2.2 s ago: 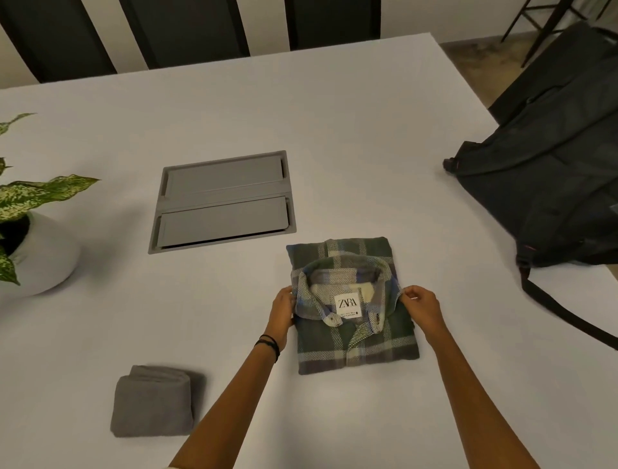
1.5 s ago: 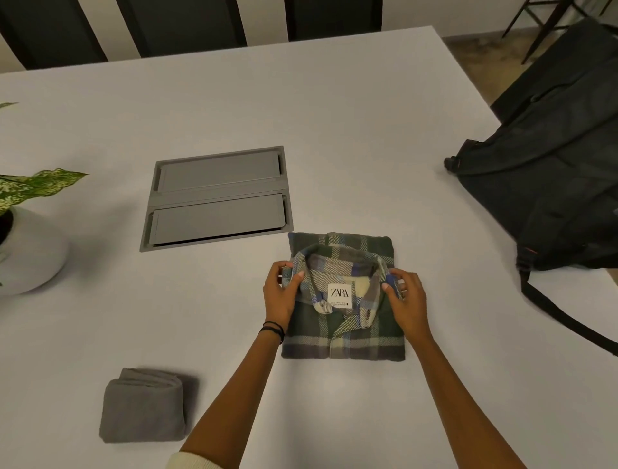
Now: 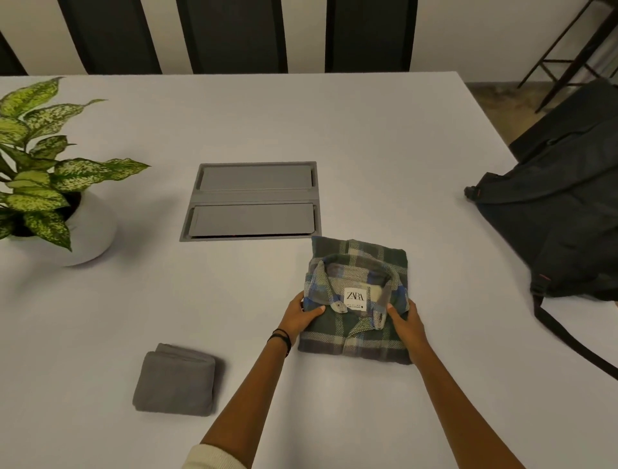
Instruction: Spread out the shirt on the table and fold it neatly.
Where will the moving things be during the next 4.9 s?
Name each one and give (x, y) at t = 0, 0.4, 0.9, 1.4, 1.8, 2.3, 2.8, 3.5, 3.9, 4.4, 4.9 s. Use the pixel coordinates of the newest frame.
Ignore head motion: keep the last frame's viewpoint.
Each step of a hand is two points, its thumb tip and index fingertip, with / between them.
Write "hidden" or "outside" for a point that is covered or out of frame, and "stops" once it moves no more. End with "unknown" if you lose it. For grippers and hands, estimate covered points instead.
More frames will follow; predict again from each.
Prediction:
green plaid shirt: (356, 301) (304, 301) (245, 295) (235, 296) stops
folded gray towel: (176, 381) (176, 381) (176, 381) (176, 381) (176, 381) (175, 389) (152, 401) (210, 290) (212, 290) (223, 291) (224, 292)
left hand: (324, 305)/(314, 293) (269, 307)/(259, 297) (207, 301)/(200, 293) (184, 309)/(174, 301) (154, 334)/(146, 327) (163, 380)/(155, 386) (137, 398)/(158, 368) (193, 288)/(193, 264) (209, 301)/(215, 276) (232, 305)/(229, 301) (233, 305)/(237, 286)
right hand: (386, 303)/(402, 297) (333, 303)/(349, 292) (272, 316)/(284, 285) (262, 313)/(276, 285) (221, 362)/(200, 338) (212, 408)/(198, 381) (177, 410)/(180, 363) (213, 300)/(231, 289) (221, 303)/(240, 274) (240, 336)/(236, 301) (255, 330)/(234, 298)

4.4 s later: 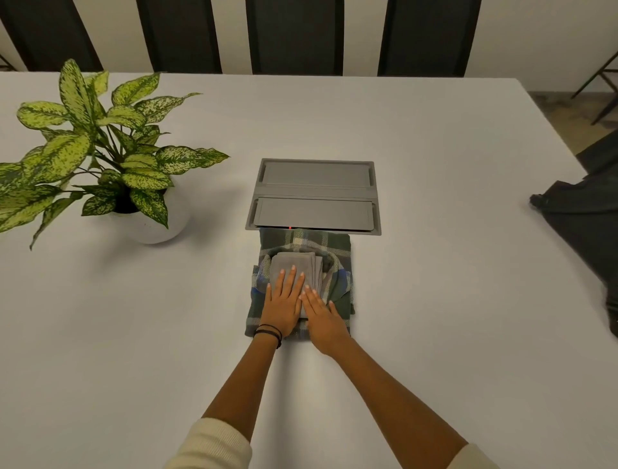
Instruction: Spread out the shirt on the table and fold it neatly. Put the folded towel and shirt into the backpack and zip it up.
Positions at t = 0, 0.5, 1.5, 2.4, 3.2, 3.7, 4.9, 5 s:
black backpack: (586, 227) (586, 227) (586, 227) (586, 227) (586, 227) (586, 227) outside outside
left hand: (304, 292)/(296, 288) (305, 292)/(306, 274) (437, 317)/(439, 309) (490, 326)/(492, 306) outside outside outside outside
right hand: (309, 321)/(306, 288) (328, 316)/(307, 285) (539, 324)/(517, 310) outside outside outside outside outside

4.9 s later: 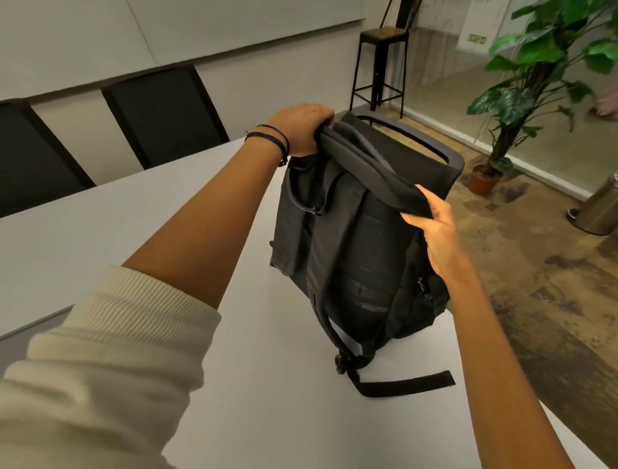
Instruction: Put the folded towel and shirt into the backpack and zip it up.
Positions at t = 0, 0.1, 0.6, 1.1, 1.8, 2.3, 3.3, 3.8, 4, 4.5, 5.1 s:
black backpack: (355, 242) (350, 242) (336, 266) (292, 309) (156, 438) outside outside outside outside outside outside
left hand: (317, 136)/(326, 126) (307, 135)/(316, 130) (283, 161)/(312, 151) (201, 233)/(229, 225) outside/(39, 447) outside outside outside outside outside outside
right hand: (401, 215)/(396, 191) (393, 216)/(390, 196) (378, 262)/(375, 237) (341, 305)/(345, 285) (260, 352)/(264, 327) (282, 438)/(267, 418) outside outside outside/(338, 464) (332, 461)/(326, 429) (329, 442)/(318, 420)

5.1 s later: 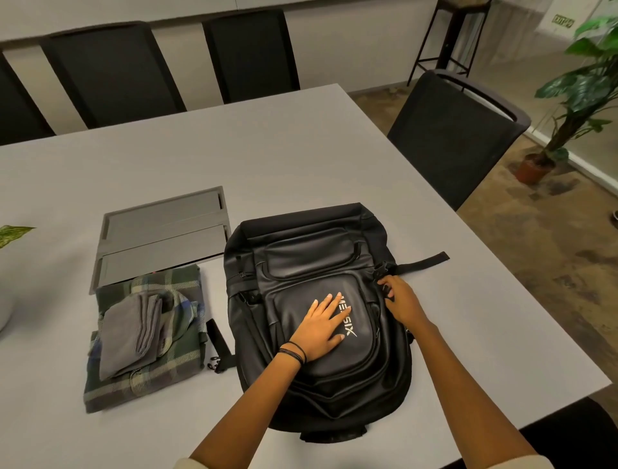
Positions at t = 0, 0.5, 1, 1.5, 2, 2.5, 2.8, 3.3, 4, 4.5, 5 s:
black backpack: (314, 311) (314, 311) (311, 315) (309, 318) (308, 325) stops
left hand: (343, 331)/(349, 302) (360, 350)/(355, 307) (355, 380)/(350, 344) (346, 371)/(348, 344) (345, 337)/(347, 322) (349, 336)/(350, 321) (349, 338)/(351, 324) (350, 344)/(352, 329) (384, 385)/(383, 403) (383, 382)/(390, 405) (382, 385)/(379, 411)
right hand: (387, 297)/(379, 284) (391, 299)/(389, 299) (400, 320)/(400, 318) (408, 333)/(407, 333) (412, 354)/(407, 351) (399, 345)/(404, 348) (405, 349)/(403, 349) (394, 370)/(393, 371) (386, 380)/(387, 376) (402, 380)/(391, 388) (387, 367)/(378, 364)

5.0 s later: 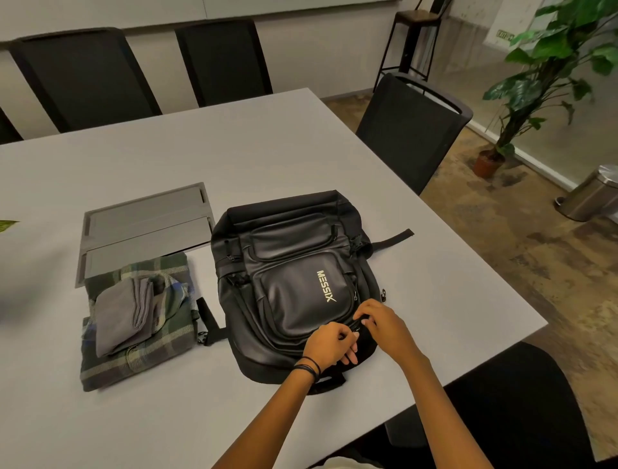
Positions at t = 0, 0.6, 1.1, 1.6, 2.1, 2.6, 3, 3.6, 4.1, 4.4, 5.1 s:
black backpack: (295, 283) (295, 285) (296, 285) (299, 285) (299, 285) (300, 285) (298, 286) (299, 287) (305, 288) stops
left hand: (359, 329)/(357, 350) (348, 332)/(343, 351) (340, 336)/(332, 355) (320, 342)/(312, 360) (312, 341)/(304, 359) (280, 339)/(272, 357) (271, 340)/(265, 355) (238, 337)/(233, 354) (230, 317)/(228, 330) (230, 315)/(228, 314) (241, 323)/(237, 327)
right hand: (363, 318)/(355, 317) (372, 315)/(362, 310) (357, 322)/(352, 321) (350, 320)/(338, 311) (325, 330)/(322, 332) (328, 320)/(324, 321) (294, 336)/(290, 333) (287, 330)/(285, 332) (305, 329)/(301, 329) (278, 330)/(283, 333) (249, 328)/(257, 327)

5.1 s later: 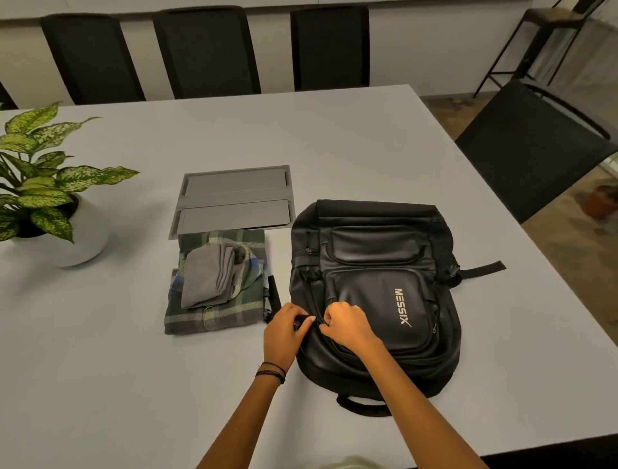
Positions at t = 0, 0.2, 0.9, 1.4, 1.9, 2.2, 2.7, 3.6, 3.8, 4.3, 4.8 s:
black backpack: (375, 295) (375, 296) (376, 302) (381, 297) (386, 292) (388, 290) (397, 282) stops
left hand: (313, 316)/(308, 318) (311, 312)/(306, 314) (303, 278)/(299, 280) (306, 263)/(304, 266) (308, 263)/(307, 261) (293, 267)/(296, 262) (221, 263)/(227, 257) (192, 262)/(172, 265) (188, 261)/(175, 268) (187, 256)/(176, 264) (190, 255)/(174, 261)
right hand: (321, 323)/(331, 326) (327, 321)/(334, 326) (331, 311)/(339, 311) (341, 304)/(349, 302) (346, 305)/(354, 306) (336, 294)/(344, 307) (281, 280)/(281, 277) (213, 269)/(254, 247) (217, 271)/(258, 248) (218, 271)/(259, 251) (219, 271)/(264, 252)

